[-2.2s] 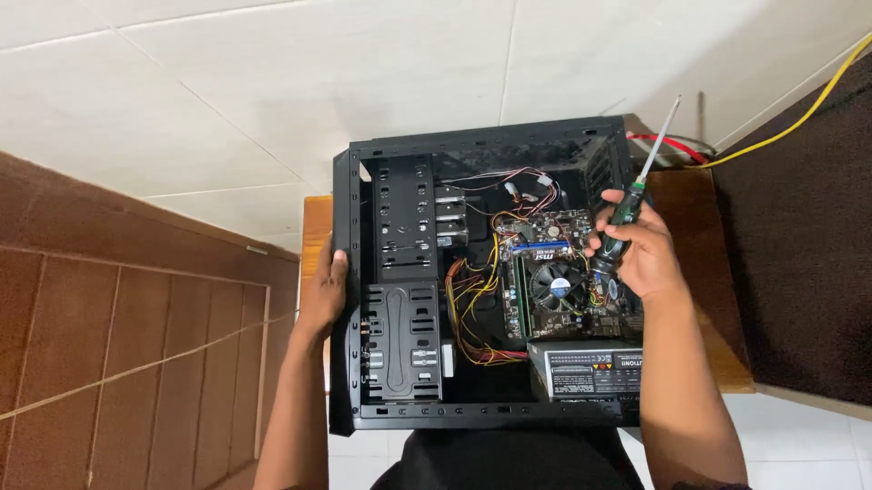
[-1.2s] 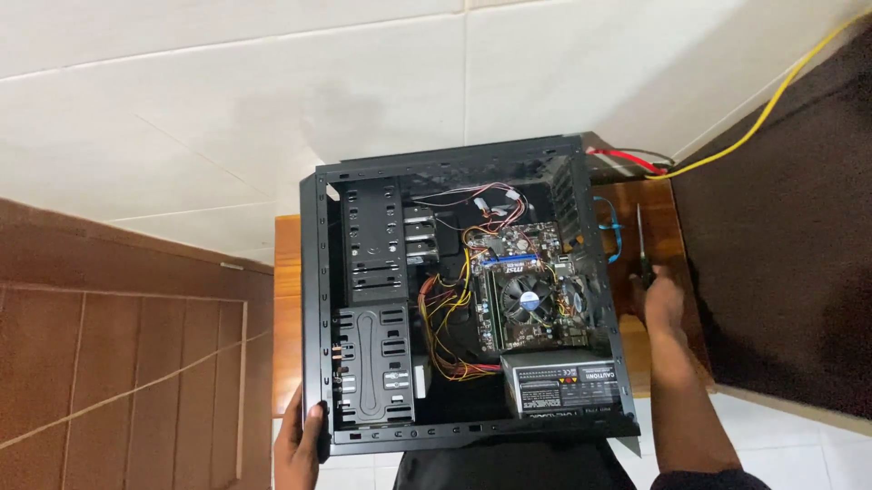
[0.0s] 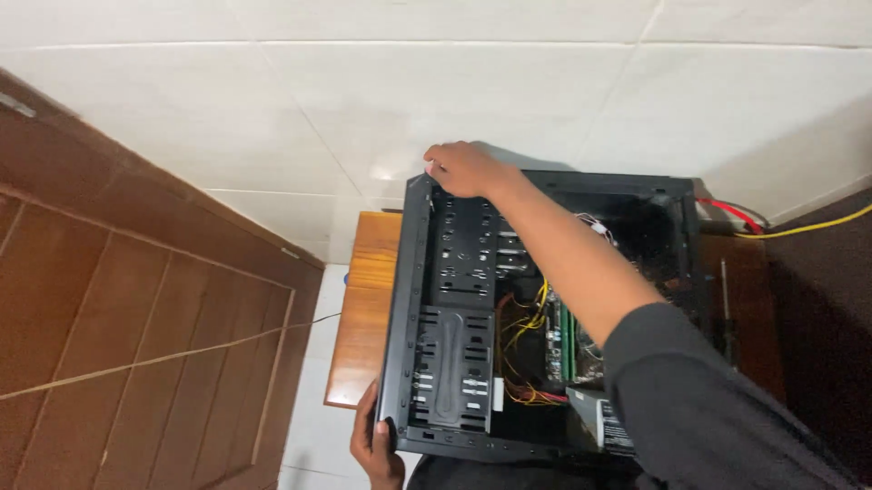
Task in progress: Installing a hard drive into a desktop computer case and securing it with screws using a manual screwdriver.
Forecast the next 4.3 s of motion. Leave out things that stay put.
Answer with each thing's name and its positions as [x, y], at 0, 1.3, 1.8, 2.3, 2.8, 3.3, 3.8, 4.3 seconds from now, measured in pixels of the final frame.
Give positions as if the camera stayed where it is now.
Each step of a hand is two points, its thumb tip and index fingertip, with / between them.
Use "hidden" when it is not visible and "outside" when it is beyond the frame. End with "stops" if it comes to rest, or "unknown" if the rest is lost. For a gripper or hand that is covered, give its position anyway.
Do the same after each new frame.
left hand: [380, 421]/[376, 388] [383, 423]/[373, 385] [382, 424]/[374, 390] [386, 417]/[375, 385] [358, 433]/[380, 388] [373, 411]/[389, 412] [379, 418]/[398, 414] [365, 415]/[372, 409]
right hand: [428, 167]/[426, 161] [377, 213]/[400, 180] [389, 203]/[402, 180] [405, 189]/[402, 184] [391, 193]/[402, 188] [421, 179]/[409, 168] [397, 192]/[414, 177] [395, 190]/[414, 182]

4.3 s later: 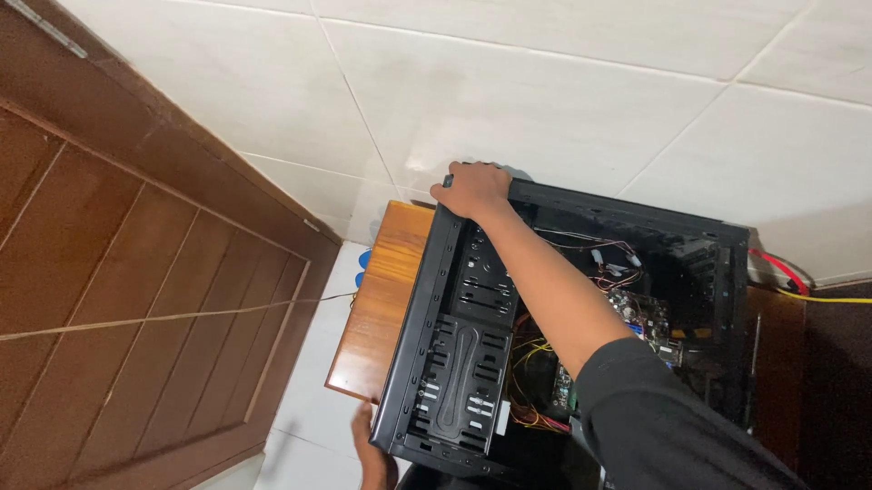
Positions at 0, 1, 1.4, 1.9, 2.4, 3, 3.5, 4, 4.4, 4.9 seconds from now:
left hand: [366, 406]/[373, 400] [390, 335]/[395, 341] [402, 308]/[416, 301] [402, 313]/[413, 306] [450, 292]/[433, 263] [480, 259]/[444, 220] [454, 192]/[444, 202] [437, 201]/[448, 206] [429, 226]/[442, 231] [423, 257]/[437, 256]
right hand: [435, 187]/[454, 181] [435, 192]/[462, 176] [434, 191]/[462, 182] [434, 187]/[463, 179] [491, 184]/[503, 191] [711, 280]/[764, 242] [728, 292]/[726, 258] [727, 294]/[718, 263] stops

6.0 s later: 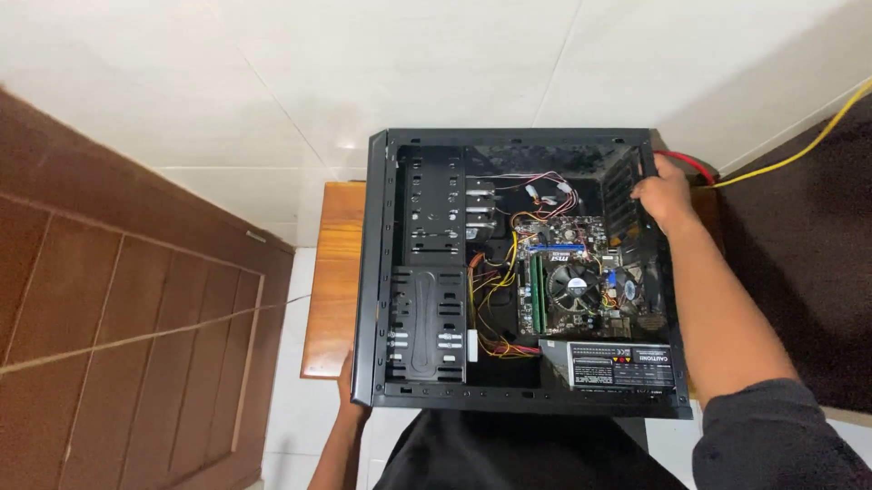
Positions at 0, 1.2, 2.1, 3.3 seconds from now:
left hand: [351, 349]/[368, 348] [410, 214]/[369, 164] [398, 307]/[365, 278] [394, 258]/[353, 268]
right hand: [642, 195]/[634, 172] [637, 195]/[633, 173] [636, 194]/[635, 171] [640, 187]/[663, 147]

